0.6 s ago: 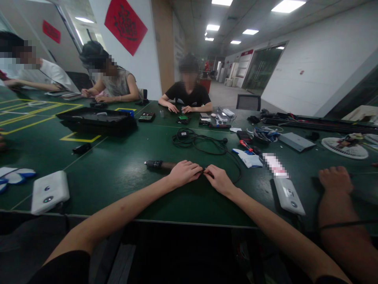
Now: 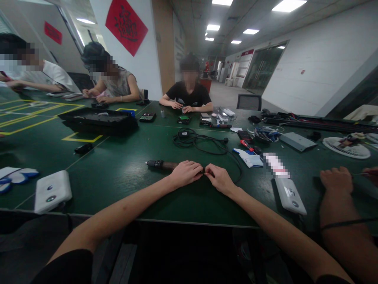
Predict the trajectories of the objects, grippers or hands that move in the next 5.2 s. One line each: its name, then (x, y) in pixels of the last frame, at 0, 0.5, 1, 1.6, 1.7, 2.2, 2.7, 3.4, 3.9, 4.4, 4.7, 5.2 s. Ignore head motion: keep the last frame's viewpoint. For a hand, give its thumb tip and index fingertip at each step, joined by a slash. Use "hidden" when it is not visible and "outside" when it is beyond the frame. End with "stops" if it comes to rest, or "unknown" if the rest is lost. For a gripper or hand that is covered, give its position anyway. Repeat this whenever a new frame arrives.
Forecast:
right hand: (207, 173)/(206, 174) (207, 173)/(207, 174) (206, 174)/(206, 175) (223, 184)/(214, 174) (221, 184)/(215, 174) (211, 179)/(216, 175) (211, 175)/(211, 173) (206, 174)/(206, 175) stops

